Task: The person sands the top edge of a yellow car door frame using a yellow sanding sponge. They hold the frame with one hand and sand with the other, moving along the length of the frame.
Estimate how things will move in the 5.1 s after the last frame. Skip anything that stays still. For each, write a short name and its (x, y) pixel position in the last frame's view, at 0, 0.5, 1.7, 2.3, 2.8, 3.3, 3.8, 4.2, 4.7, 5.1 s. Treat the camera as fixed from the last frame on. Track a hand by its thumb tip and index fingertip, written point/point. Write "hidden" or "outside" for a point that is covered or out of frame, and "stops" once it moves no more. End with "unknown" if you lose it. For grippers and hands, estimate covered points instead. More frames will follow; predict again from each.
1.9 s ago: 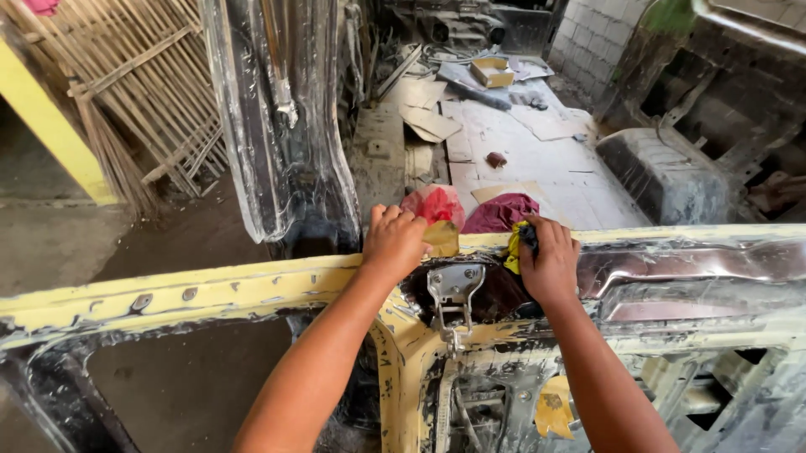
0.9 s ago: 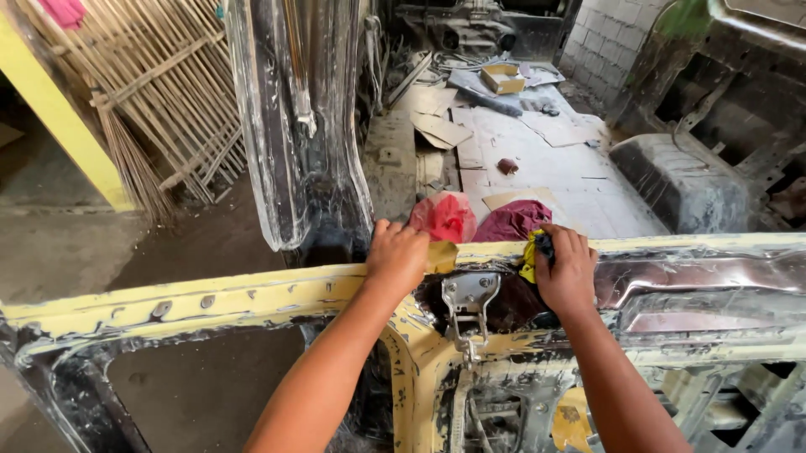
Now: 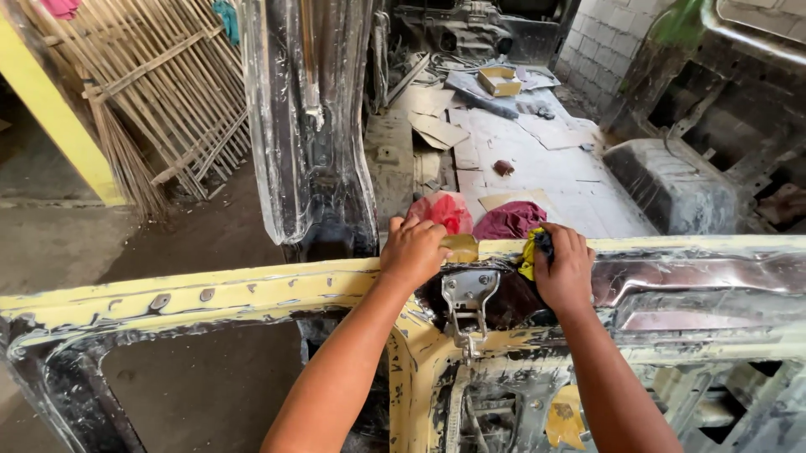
yellow-brown sandpaper piece: (458, 249) (446, 247) (474, 243) (478, 240) (398, 234) (400, 234) (438, 246) (471, 247) (454, 253) (461, 251)
yellow and dark blue rag: (536, 250) (538, 251) (536, 252) (532, 252) (410, 239) (419, 256) (525, 248) stops
left hand: (451, 253)/(441, 243) (437, 253)/(428, 242) (465, 250)/(452, 238) (473, 246)/(458, 233) (399, 246)/(388, 248) (393, 242)/(380, 245) (423, 250)/(419, 247) (464, 249)/(455, 232) (448, 252)/(446, 236) (447, 245)/(452, 236)
right hand: (539, 254)/(543, 224) (540, 253)/(545, 225) (538, 255)/(542, 226) (536, 255)/(540, 223) (416, 236)/(413, 216) (430, 263)/(417, 227) (536, 259)/(534, 222) stops

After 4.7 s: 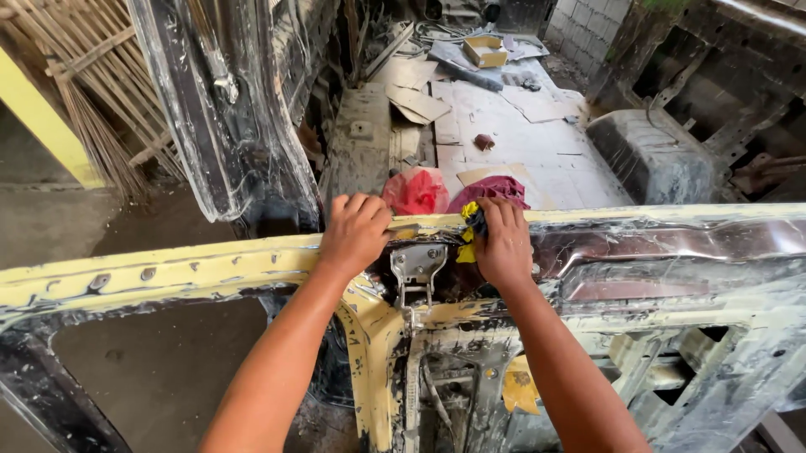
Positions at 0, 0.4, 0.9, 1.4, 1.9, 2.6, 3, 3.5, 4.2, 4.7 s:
yellow-brown sandpaper piece: (402, 232) (408, 229) (425, 227) (440, 225) (438, 221) (389, 222) (406, 221) (400, 213) (429, 205) (377, 215)
left hand: (395, 231)/(392, 215) (395, 224)/(399, 215) (410, 220)/(411, 216) (434, 224)/(423, 222) (430, 222)/(418, 212) (382, 229)/(371, 217) (401, 225)/(388, 211) (406, 219)/(393, 210) (431, 217)/(417, 198) (365, 218)/(361, 212)

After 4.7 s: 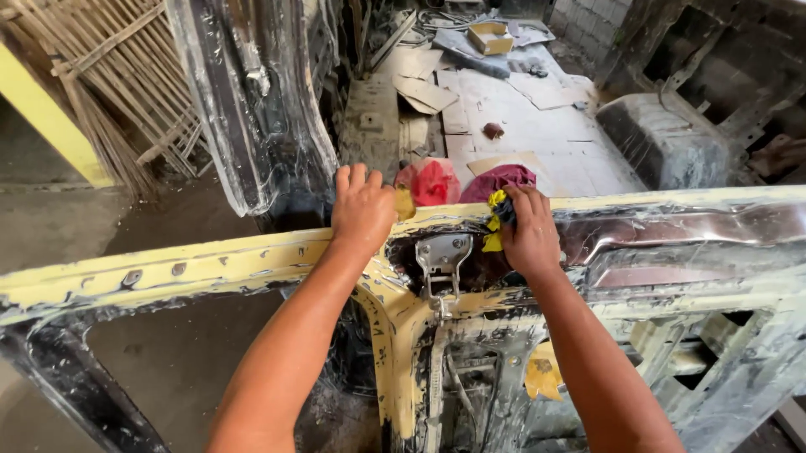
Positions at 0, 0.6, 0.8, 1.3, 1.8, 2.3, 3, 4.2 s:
yellow-brown sandpaper piece: (402, 204) (400, 207) (396, 221) (400, 216) (393, 219) (324, 216) (371, 215) (366, 209)
yellow and dark blue rag: (499, 216) (499, 220) (500, 217) (500, 215) (501, 217) (363, 225) (386, 257) (379, 258)
left hand: (389, 207)/(386, 202) (384, 203)/(380, 205) (379, 218)/(374, 220) (392, 214)/(386, 206) (371, 229)/(372, 224) (329, 227)/(306, 228) (384, 227)/(352, 220) (379, 217)/(337, 207)
right hand: (507, 226)/(506, 187) (509, 229)/(509, 191) (510, 227)/(509, 189) (508, 227)/(510, 188) (510, 226)/(510, 187) (368, 238)/(354, 209) (384, 271)/(389, 241) (380, 272)/(386, 240)

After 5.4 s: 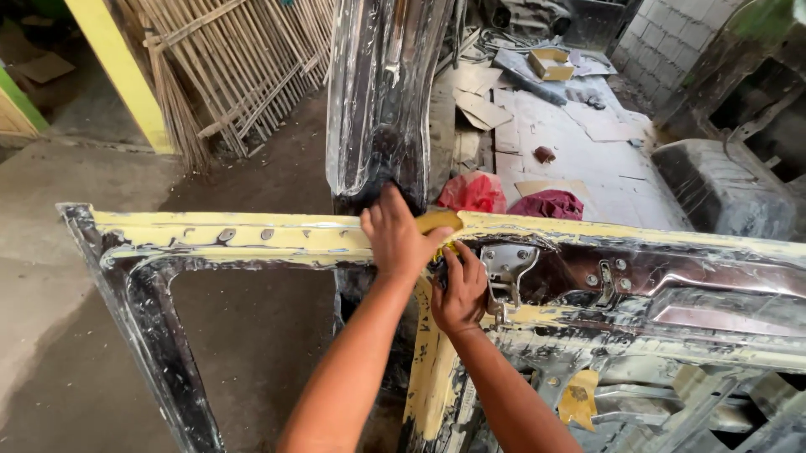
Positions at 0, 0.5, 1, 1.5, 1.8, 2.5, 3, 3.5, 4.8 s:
yellow-brown sandpaper piece: (436, 223) (440, 220) (438, 213) (435, 213) (426, 212) (405, 209) (452, 224) (447, 226) (350, 207)
left hand: (448, 230)/(386, 185) (449, 223)/(390, 185) (448, 223)/(388, 184) (435, 223)/(429, 216) (415, 223)/(414, 223) (421, 237)/(410, 212) (439, 244)/(451, 226) (433, 245)/(442, 225) (393, 251)/(373, 214)

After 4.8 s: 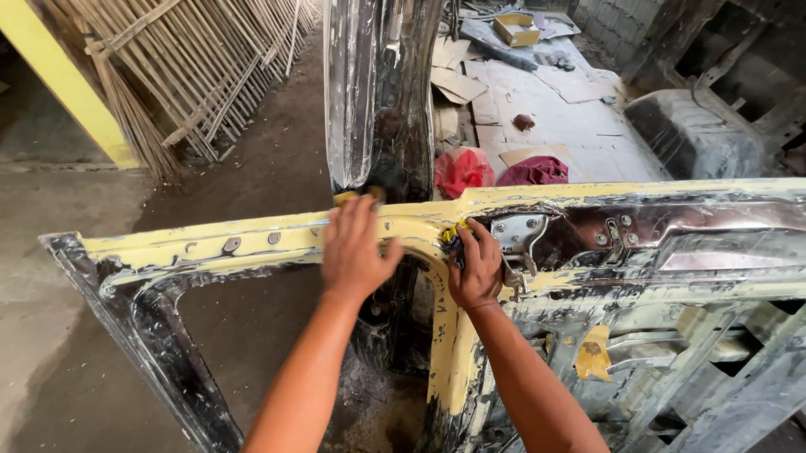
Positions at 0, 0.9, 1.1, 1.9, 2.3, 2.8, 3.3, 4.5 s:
yellow-brown sandpaper piece: (356, 199) (377, 199) (334, 204) (341, 204) (341, 205) (324, 206) (376, 202) (365, 217)
left hand: (405, 238)/(379, 203) (421, 246)/(388, 202) (382, 249)/(352, 207) (383, 244)/(354, 207) (385, 243)/(356, 206) (375, 251)/(345, 209) (416, 251)/(388, 203) (409, 263)/(374, 216)

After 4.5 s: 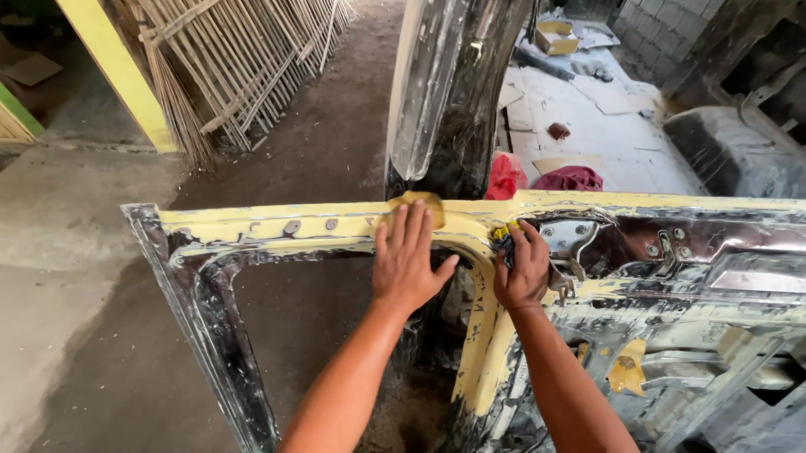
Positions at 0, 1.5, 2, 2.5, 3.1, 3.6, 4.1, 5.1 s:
yellow-brown sandpaper piece: (414, 209) (334, 222) (325, 220) (264, 215) (389, 219) (272, 225) (237, 209) (239, 211)
yellow and dark blue rag: (502, 242) (477, 214) (473, 216) (280, 209) (428, 207) stops
left hand: (456, 257)/(424, 208) (384, 259)/(352, 218) (355, 266)/(331, 217) (306, 262)/(284, 219) (406, 268)/(400, 221) (328, 263)/(286, 222) (299, 242)/(246, 206) (299, 253)/(250, 211)
right hand: (504, 249)/(514, 224) (475, 227)/(485, 201) (472, 229)/(481, 205) (287, 224)/(282, 194) (430, 216)/(435, 193) stops

